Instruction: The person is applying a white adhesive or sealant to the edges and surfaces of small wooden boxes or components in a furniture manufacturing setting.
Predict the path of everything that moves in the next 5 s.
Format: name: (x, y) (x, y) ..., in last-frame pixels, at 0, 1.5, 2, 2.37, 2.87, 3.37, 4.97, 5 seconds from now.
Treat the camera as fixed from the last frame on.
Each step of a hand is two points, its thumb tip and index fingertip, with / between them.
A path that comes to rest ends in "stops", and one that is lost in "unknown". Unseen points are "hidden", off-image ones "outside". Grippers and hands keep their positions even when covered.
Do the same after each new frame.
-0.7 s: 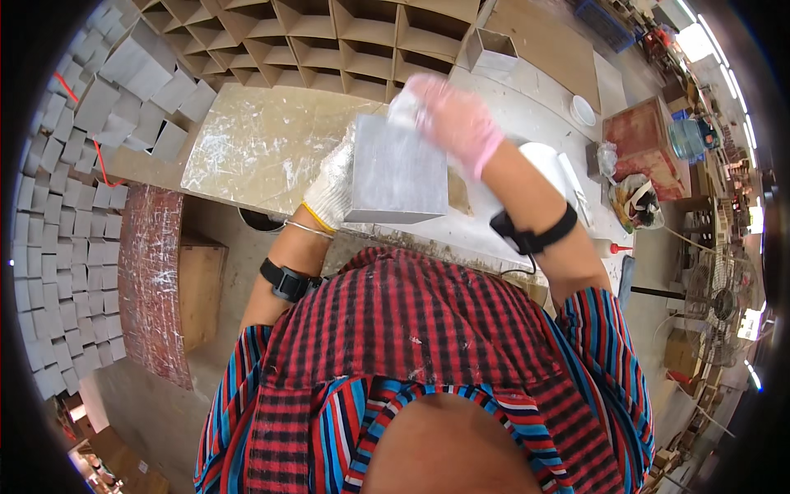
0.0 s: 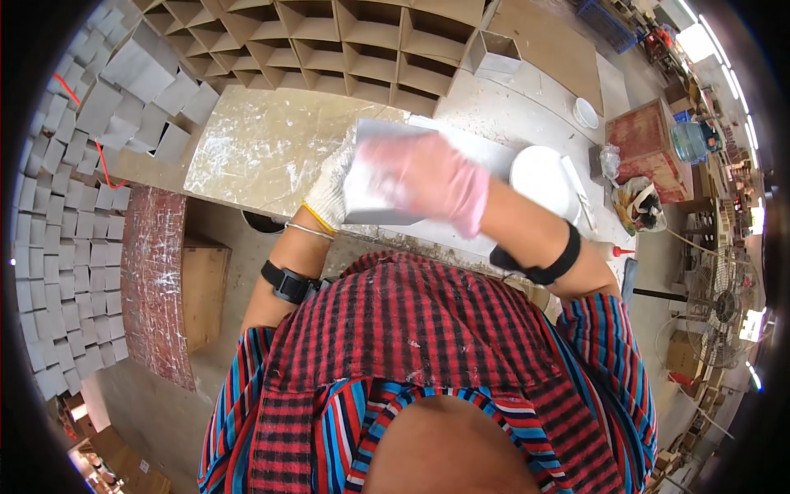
grey-white coated wooden box: (390, 172) (374, 148) (381, 151) (384, 154) (388, 158) (389, 173) stops
white wiping cloth: (368, 188) (403, 165) (406, 176) (402, 183) (361, 195) (356, 143) (361, 160) (363, 153)
left hand: (380, 156)/(396, 145) (333, 126)/(360, 117) (346, 124)/(376, 119) (347, 128)/(374, 124) (377, 166)/(391, 143) (378, 160)/(390, 141) (357, 149)/(383, 143) (357, 150)/(384, 144)
right hand: (377, 158)/(366, 130) (411, 167)/(395, 139) (411, 168)/(400, 140) (407, 167)/(396, 137) (367, 168)/(357, 144) (365, 150)/(355, 125) (374, 127)/(373, 113) (375, 127)/(376, 113)

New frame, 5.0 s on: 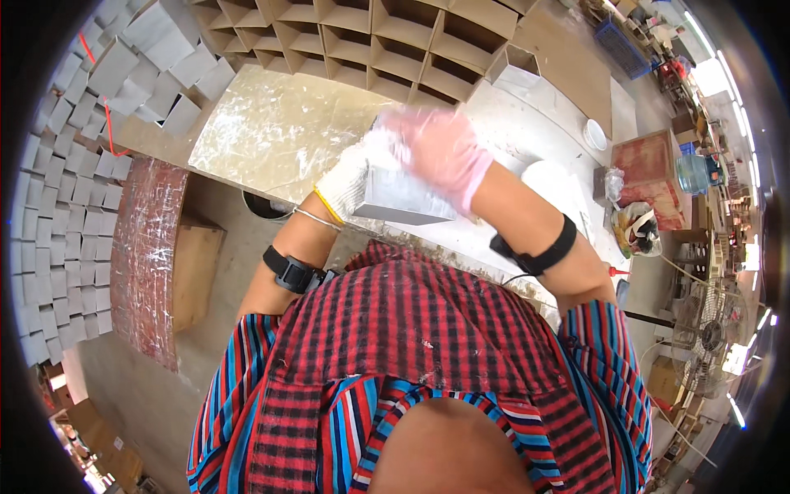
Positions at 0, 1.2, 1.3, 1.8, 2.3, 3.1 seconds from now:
grey-white coated wooden box: (409, 173) (405, 167) (408, 170) (406, 173) (403, 165) (393, 154)
white wiping cloth: (386, 147) (429, 121) (448, 105) (446, 132) (439, 144) (440, 161)
left hand: (381, 142)/(408, 141) (369, 129)/(401, 132) (369, 128)/(400, 131) (366, 127)/(400, 129) (360, 122)/(395, 126) (352, 116)/(383, 117)
right hand: (403, 122)/(404, 109) (427, 118)/(435, 105) (442, 105)/(450, 92) (447, 130)/(452, 113) (436, 144)/(443, 135) (445, 165)/(440, 144)

